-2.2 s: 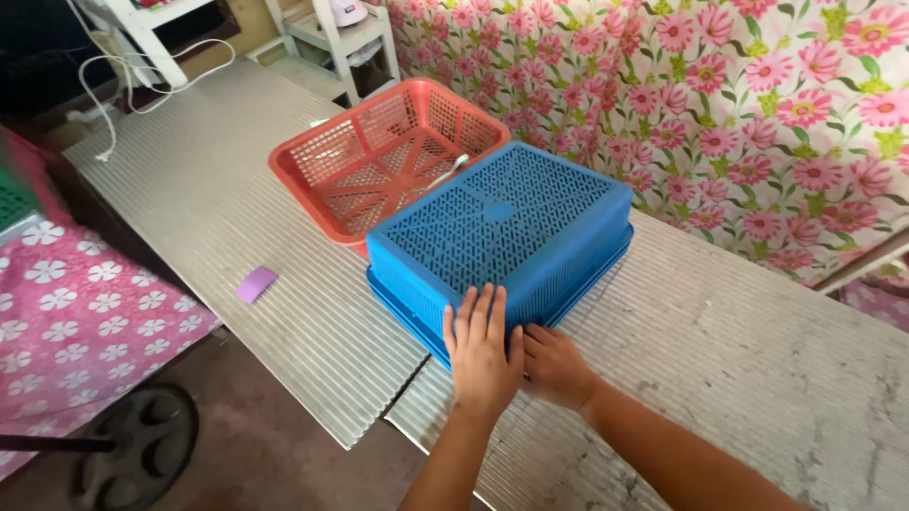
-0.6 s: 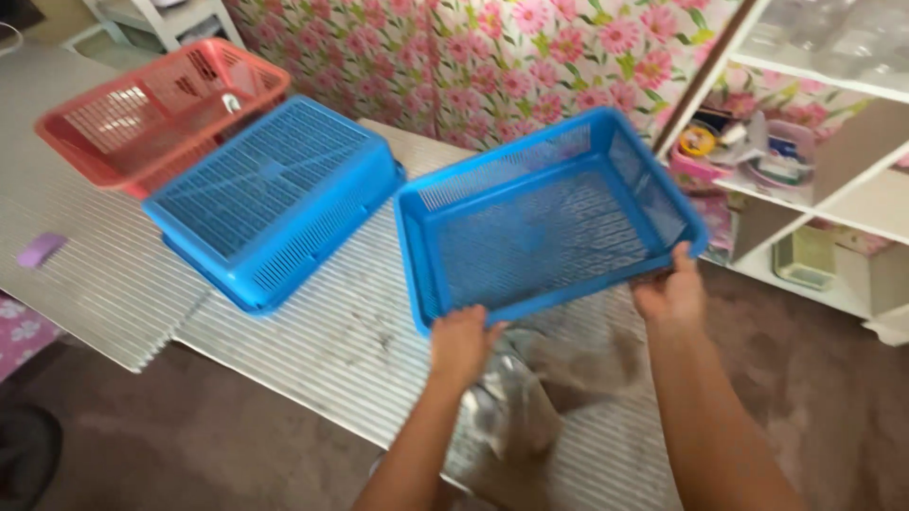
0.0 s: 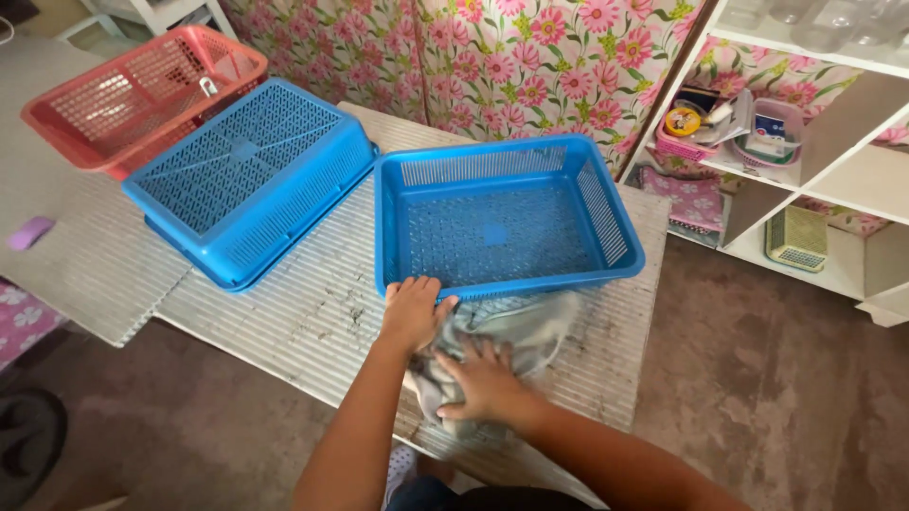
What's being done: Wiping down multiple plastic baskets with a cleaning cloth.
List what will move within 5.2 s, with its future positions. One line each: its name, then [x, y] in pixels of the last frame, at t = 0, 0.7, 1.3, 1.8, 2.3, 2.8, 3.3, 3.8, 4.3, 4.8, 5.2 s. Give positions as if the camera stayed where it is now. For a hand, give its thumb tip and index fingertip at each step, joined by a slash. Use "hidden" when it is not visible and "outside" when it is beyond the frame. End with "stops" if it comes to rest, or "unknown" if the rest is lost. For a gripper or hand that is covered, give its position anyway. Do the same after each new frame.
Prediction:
blue plastic basket: [504, 220] [495, 219] [482, 220] [479, 231] [495, 227] [472, 227] [479, 234] [482, 233] [491, 230] [481, 232] [479, 231]
beige-grey cleaning cloth: [497, 348] [461, 259] [530, 303] [530, 306] [478, 298] [531, 310] [482, 298] [541, 315] [464, 294] [534, 307] [526, 301]
left hand: [454, 300]/[435, 297] [420, 296]/[404, 283] [413, 294]/[391, 279] [407, 307]/[392, 295] [418, 291]/[415, 291] [402, 296]/[407, 294] [405, 296]/[407, 300] [407, 299]/[412, 299] [412, 296]/[413, 298] stops
right hand: [438, 417]/[432, 352] [486, 321]/[480, 273] [541, 352]/[550, 295] [537, 343]/[544, 298] [452, 306]/[445, 275] [524, 340]/[531, 299] [446, 329]/[445, 289] [540, 361]/[544, 310] [448, 319]/[444, 279] [529, 350]/[531, 299] [521, 337]/[527, 293]

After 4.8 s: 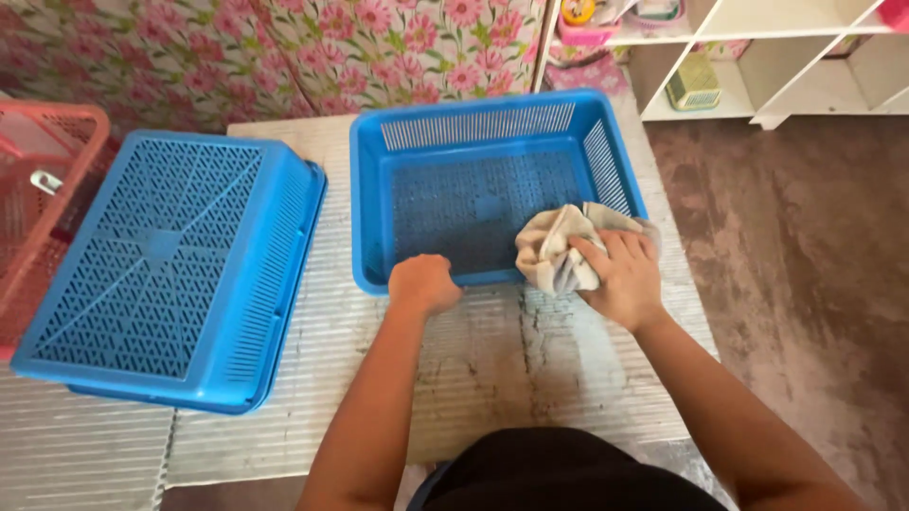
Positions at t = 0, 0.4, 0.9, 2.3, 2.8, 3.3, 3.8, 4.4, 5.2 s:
blue plastic basket: [494, 190] [489, 189] [488, 193] [485, 167] [489, 166] [490, 169] [488, 161] [495, 203] [508, 200]
beige-grey cleaning cloth: [572, 246] [558, 243] [551, 248] [513, 227] [467, 223] [568, 227] [471, 233] [571, 263] [488, 276]
left hand: [445, 285]/[443, 283] [440, 279]/[437, 280] [437, 284]/[437, 280] [415, 251]/[407, 253] [407, 247]/[408, 248] [408, 251]/[412, 258] [409, 250]/[407, 254] [429, 306]/[422, 299] [434, 307]/[424, 306]
right hand: [579, 288]/[569, 239] [562, 280]/[557, 235] [566, 288]/[553, 237] [520, 252]/[513, 213] [448, 261]/[441, 230] [574, 255]/[564, 214] [462, 248]/[455, 234] [580, 300]/[576, 261] [507, 307]/[494, 275]

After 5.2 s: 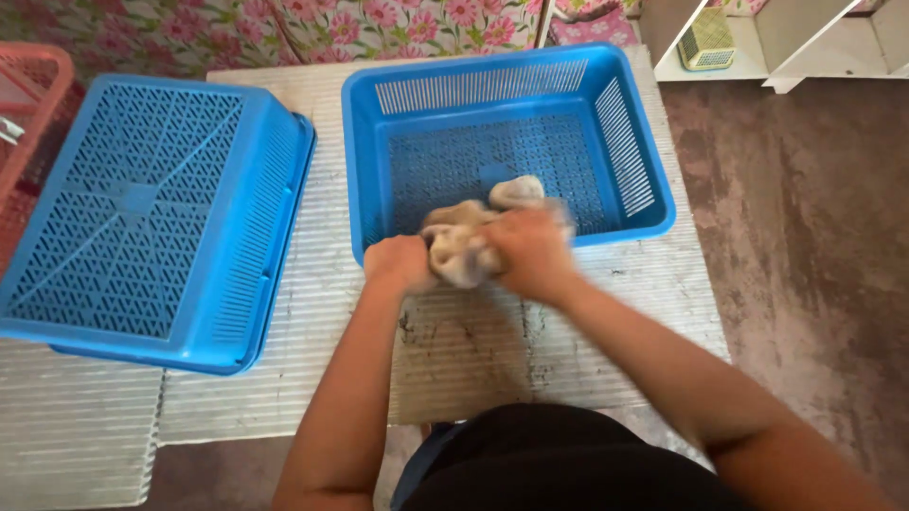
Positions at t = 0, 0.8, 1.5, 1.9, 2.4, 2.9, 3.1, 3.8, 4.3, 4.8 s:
blue plastic basket: [501, 153] [504, 151] [499, 153] [498, 156] [489, 130] [510, 111] [511, 105] [505, 97] [454, 119] [462, 124]
beige-grey cleaning cloth: [480, 234] [503, 229] [471, 234] [573, 217] [490, 211] [500, 216] [498, 218] [528, 218] [561, 187] [532, 233]
left hand: [425, 267]/[414, 267] [424, 265]/[415, 268] [414, 259]/[408, 264] [423, 265]/[414, 268] [446, 264]/[437, 256] [466, 247]/[458, 249] [464, 246]/[461, 255] [422, 195]/[423, 198] [467, 236]/[462, 240] [473, 260]/[456, 270]
right hand: [500, 267]/[487, 233] [530, 262]/[504, 229] [489, 261]/[464, 240] [587, 255]/[568, 216] [514, 238]/[483, 215] [508, 260]/[483, 226] [491, 250]/[480, 240] [536, 268]/[513, 239] [576, 231]/[546, 210] [488, 253]/[478, 235]

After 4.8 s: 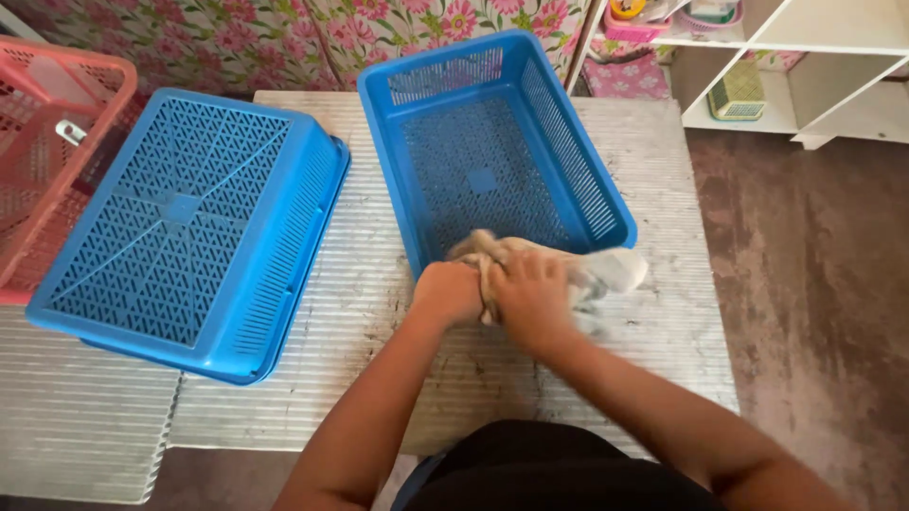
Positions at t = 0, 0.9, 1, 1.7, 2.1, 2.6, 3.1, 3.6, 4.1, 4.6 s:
blue plastic basket: [490, 160] [486, 156] [482, 161] [496, 169] [515, 169] [523, 197] [525, 195] [527, 198] [531, 179] [517, 164]
beige-grey cleaning cloth: [547, 273] [549, 247] [559, 246] [562, 257] [564, 287] [696, 229] [546, 249] [567, 263] [610, 223] [548, 254]
left hand: [485, 292]/[468, 299] [464, 294]/[457, 287] [475, 300]/[460, 288] [489, 322]/[494, 275] [481, 271]/[480, 268] [536, 300]/[491, 296] [507, 288]/[485, 289] [509, 290]/[493, 295] [483, 312]/[474, 307] [516, 306]/[511, 306]
right hand: [501, 287]/[493, 268] [519, 285]/[497, 260] [566, 278]/[540, 250] [536, 292]/[527, 264] [542, 355]/[529, 295] [654, 279]/[664, 234] [530, 283]/[509, 260] [553, 299]/[536, 275] [598, 260]/[585, 234] [531, 299]/[528, 294]

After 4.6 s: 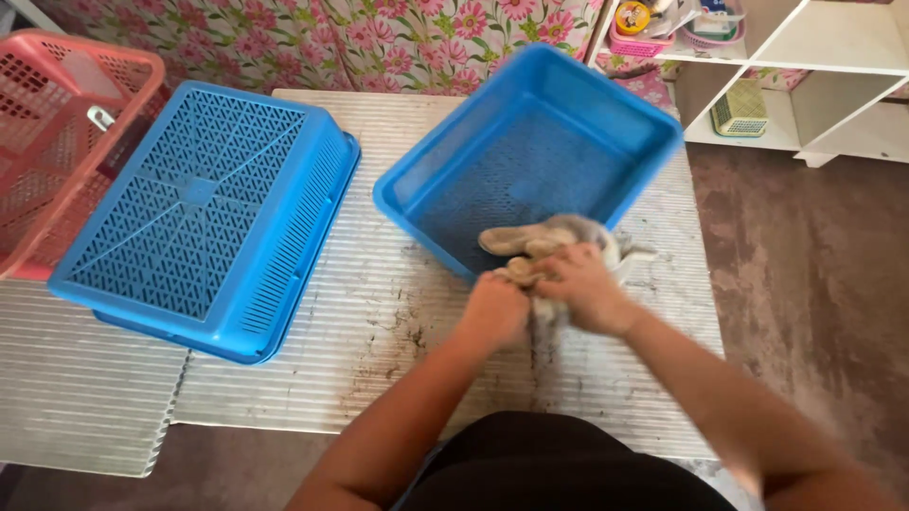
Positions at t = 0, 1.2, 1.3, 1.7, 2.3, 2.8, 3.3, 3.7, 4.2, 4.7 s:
blue plastic basket: [528, 168] [519, 175] [519, 178] [521, 170] [513, 145] [502, 135] [474, 138] [447, 181] [460, 171] [425, 181]
beige-grey cleaning cloth: [557, 255] [610, 262] [607, 263] [529, 279] [598, 265] [527, 277] [524, 271] [599, 236] [609, 221] [575, 263]
left hand: [524, 305]/[519, 306] [459, 303]/[455, 291] [464, 295]/[460, 290] [462, 283]/[458, 285] [473, 294]/[466, 306] [457, 303]/[457, 305] [451, 293]/[447, 281] [517, 333]/[531, 293] [522, 317]/[517, 285] [494, 309]/[491, 266]
right hand: [539, 299]/[536, 294] [595, 306]/[580, 267] [591, 307]/[579, 269] [492, 301]/[479, 276] [566, 304]/[556, 276] [488, 310]/[486, 303] [488, 300]/[488, 301] [546, 292]/[542, 285] [569, 247]/[562, 241] [549, 304]/[537, 291]

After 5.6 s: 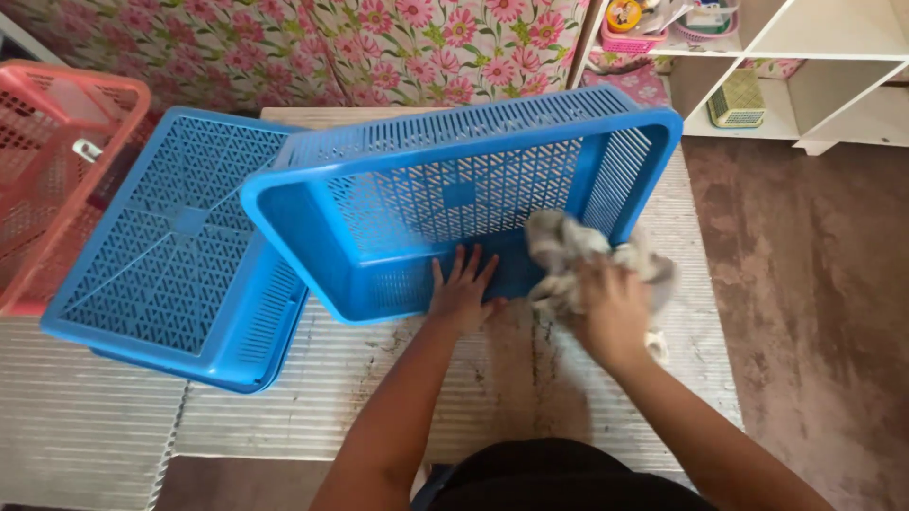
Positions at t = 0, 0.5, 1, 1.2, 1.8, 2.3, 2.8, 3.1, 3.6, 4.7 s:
blue plastic basket: [457, 202] [459, 205] [464, 201] [457, 198] [460, 204] [458, 197] [457, 193] [459, 192] [466, 190] [525, 208]
beige-grey cleaning cloth: [589, 267] [580, 265] [578, 266] [572, 262] [537, 264] [541, 267] [540, 257] [533, 279] [540, 283] [545, 298]
left hand: [503, 301]/[495, 257] [501, 301]/[495, 259] [499, 290]/[494, 254] [499, 287]/[493, 252] [459, 306]/[464, 273] [458, 304]/[466, 270] [459, 302]/[467, 268] [463, 301]/[466, 273] [464, 307]/[466, 276] [479, 322]/[489, 298]
right hand: [572, 314]/[580, 261] [542, 279]/[559, 257] [548, 273]/[555, 255] [546, 283]/[542, 249] [536, 304]/[529, 275] [536, 292]/[534, 273] [514, 261]/[520, 234] [516, 309]/[514, 276] [511, 280]/[506, 251] [517, 283]/[514, 255]

